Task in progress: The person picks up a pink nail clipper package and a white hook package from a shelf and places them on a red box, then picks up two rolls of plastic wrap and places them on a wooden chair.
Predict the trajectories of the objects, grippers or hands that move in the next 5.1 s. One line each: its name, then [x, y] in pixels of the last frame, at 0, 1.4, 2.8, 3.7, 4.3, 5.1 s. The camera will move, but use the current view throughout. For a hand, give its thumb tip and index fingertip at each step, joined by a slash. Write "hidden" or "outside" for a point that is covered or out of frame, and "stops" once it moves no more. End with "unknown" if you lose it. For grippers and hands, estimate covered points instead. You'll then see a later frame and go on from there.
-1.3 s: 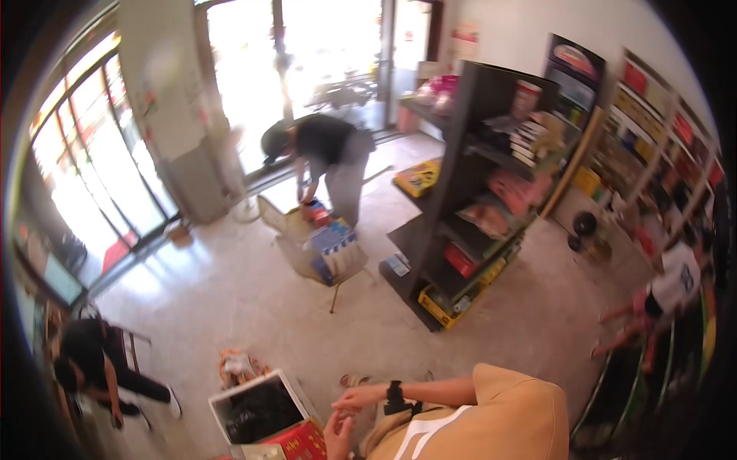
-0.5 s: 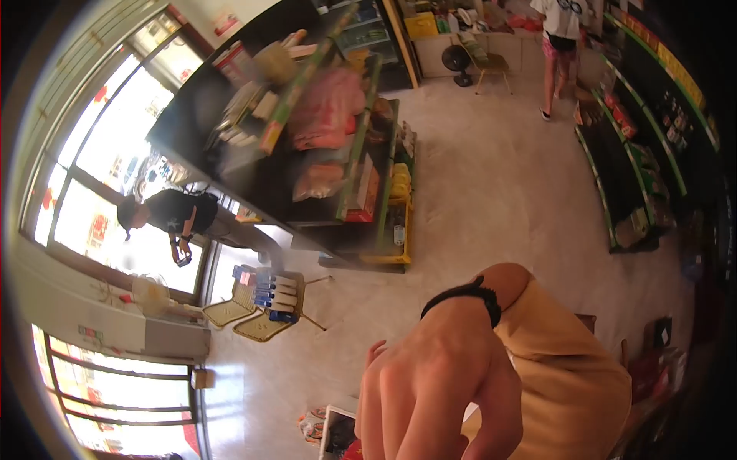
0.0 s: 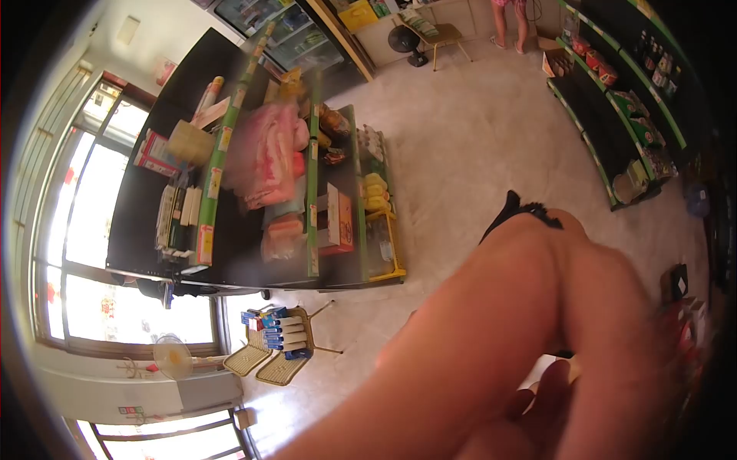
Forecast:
pink nail clipper package: [212, 114] [212, 114] [266, 148] [359, 270] [382, 389] [385, 448]
left hand: [428, 323]/[425, 313] [322, 150]/[320, 150] [308, 155]/[307, 160] [375, 255]/[372, 259] [392, 375]/[391, 377] [390, 441]/[391, 439]
right hand: outside [237, 44]/[235, 51] [282, 121]/[264, 133] [344, 240]/[357, 246] [357, 355]/[370, 354] [364, 416]/[373, 414]

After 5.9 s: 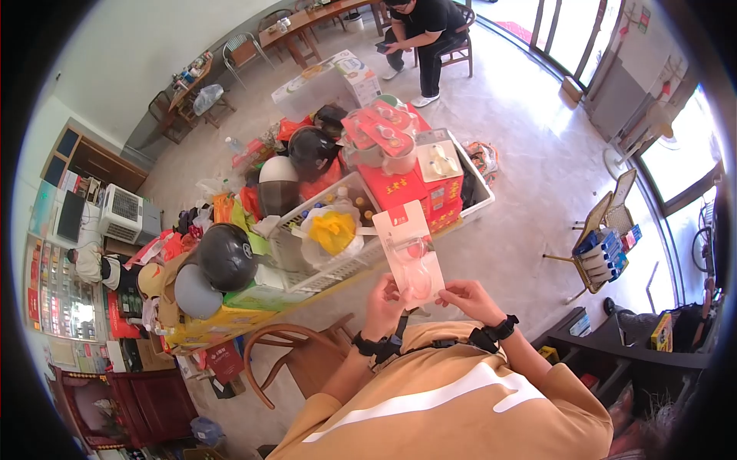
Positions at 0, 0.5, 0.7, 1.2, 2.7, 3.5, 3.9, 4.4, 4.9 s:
pink nail clipper package: [409, 254] [372, 235] [369, 224] [379, 134] [389, 132] stops
left hand: [410, 288]/[405, 278] [376, 266]/[379, 260] [375, 256]/[378, 250] [381, 159]/[381, 157] [458, 256]/[462, 254] [524, 366]/[526, 366] [472, 439]/[476, 441] outside outside
right hand: [443, 293]/[437, 294] [404, 251]/[400, 256] [405, 242]/[402, 246] [413, 150]/[414, 160] [468, 256]/[466, 258] [473, 346]/[468, 337] [486, 455]/[490, 450] outside outside

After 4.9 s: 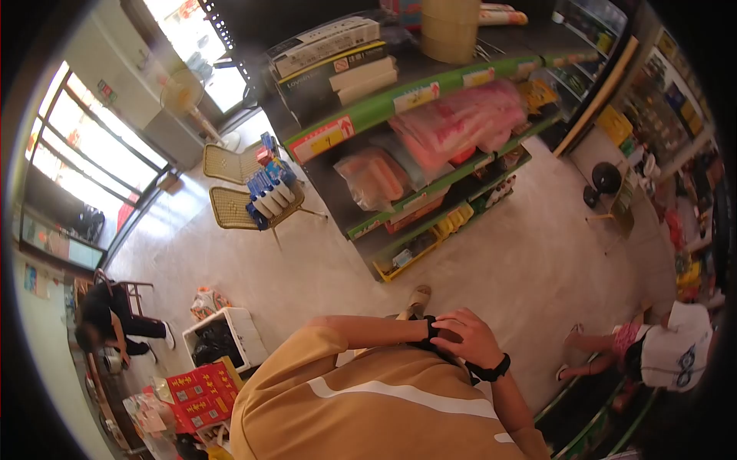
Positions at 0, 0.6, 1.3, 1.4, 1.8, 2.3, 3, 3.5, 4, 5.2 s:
roll of plastic wrap: [501, 18] [501, 18] [501, 18] [501, 18] [501, 18] [500, 21] [507, 30] [506, 29] [548, 27] [500, 285]
left hand: [455, 351]/[460, 345] [465, 279]/[466, 274] [505, 224]/[501, 221] [512, 217]/[508, 214] [524, 190]/[517, 186] [513, 179]/[506, 171] [656, 156]/[668, 124] [661, 147]/[660, 94] [574, 148]/[562, 120] [496, 301]/[471, 298]
right hand: [437, 341]/[438, 327] [454, 253]/[449, 240] [516, 184]/[507, 186] [527, 170]/[519, 171] [558, 36]/[551, 30] [515, 24]/[498, 4] [531, 37]/[508, 17] [528, 35]/[507, 13] [565, 34]/[547, 5] [507, 242]/[466, 250]

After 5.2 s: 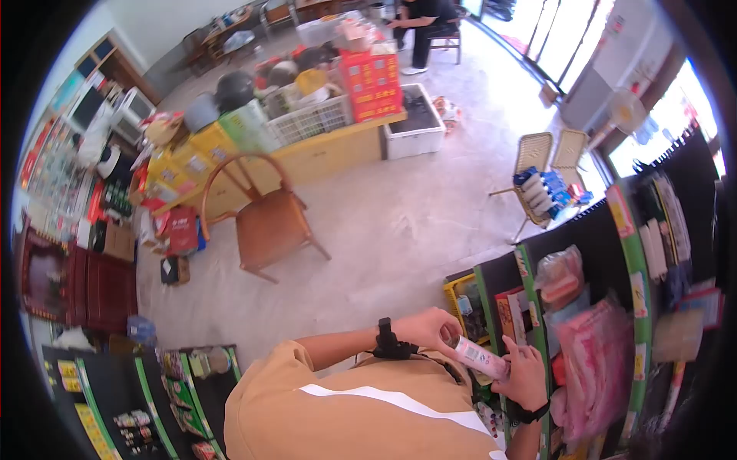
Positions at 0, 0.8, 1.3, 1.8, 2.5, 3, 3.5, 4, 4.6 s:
roll of plastic wrap: [480, 358] [334, 224] [264, 202] [245, 215] [272, 235] [257, 204] stops
left hand: [453, 357]/[458, 336] [297, 258]/[299, 252] [239, 242]/[238, 243] [219, 236]/[225, 241] [258, 251]/[257, 258] [243, 218]/[245, 225] [254, 211]/[256, 212] [243, 234]/[245, 237] [274, 256]/[275, 257]
right hand: [498, 382]/[508, 337] [370, 205]/[365, 164] [290, 181]/[291, 161] [259, 193]/[269, 190] [283, 222]/[290, 219] [280, 215]/[282, 211] [280, 236]/[283, 236] [305, 258]/[308, 262] [327, 363]/[327, 364]

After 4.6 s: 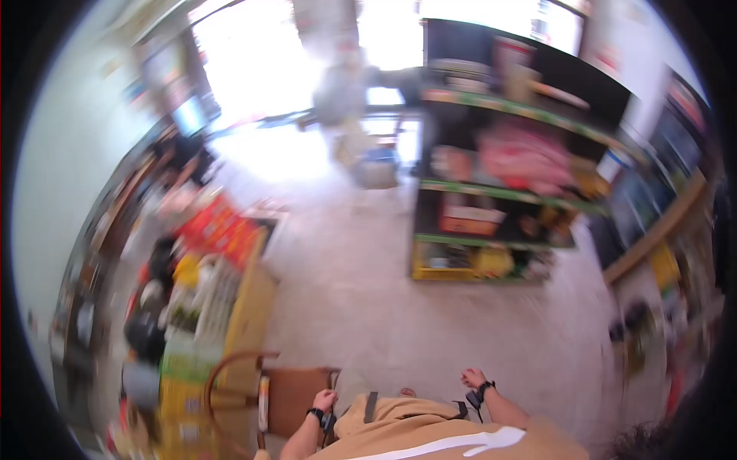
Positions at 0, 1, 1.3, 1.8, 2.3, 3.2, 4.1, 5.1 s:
roll of plastic wrap: [561, 95] [561, 95] [561, 95] [561, 95] [561, 93] [584, 97] [505, 199] [372, 313]
left hand: [337, 392]/[338, 393] [513, 227]/[512, 231] [556, 158]/[556, 157] [549, 81]/[546, 83] [541, 82]/[536, 84] [573, 93]/[562, 80] [495, 214]/[476, 211] [383, 344]/[371, 350]
right hand: [461, 371]/[461, 374] [591, 274]/[586, 277] [615, 183]/[612, 184] [600, 108]/[594, 106] [589, 112]/[586, 112] [616, 129]/[613, 114] [537, 197]/[535, 186] [385, 266]/[373, 268]

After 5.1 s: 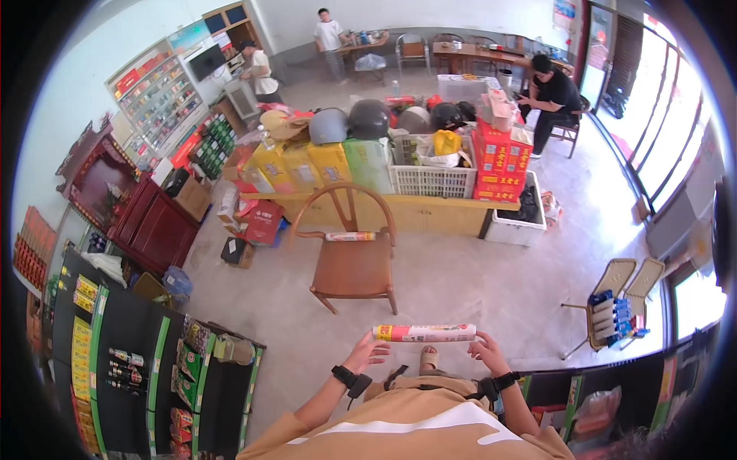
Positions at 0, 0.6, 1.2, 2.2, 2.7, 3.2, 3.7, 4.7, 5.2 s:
roll of plastic wrap: [424, 333] [350, 293] [351, 284] [353, 245] [353, 245] [353, 245] [353, 245] hidden hidden
left hand: [383, 342]/[382, 331] [318, 302]/[319, 300] [322, 283]/[323, 285] [339, 259]/[341, 262] [323, 278]/[324, 282] [346, 272]/[347, 275] [395, 308]/[395, 310] [485, 364]/[487, 366] [513, 370]/[512, 372]
right hand: [472, 345]/[473, 333] [379, 284]/[382, 281] [370, 279]/[377, 281] [375, 292]/[375, 294] [380, 298]/[380, 302] [416, 335]/[412, 338] [438, 390]/[442, 387] [423, 439]/[424, 438] [484, 429]/[483, 427]

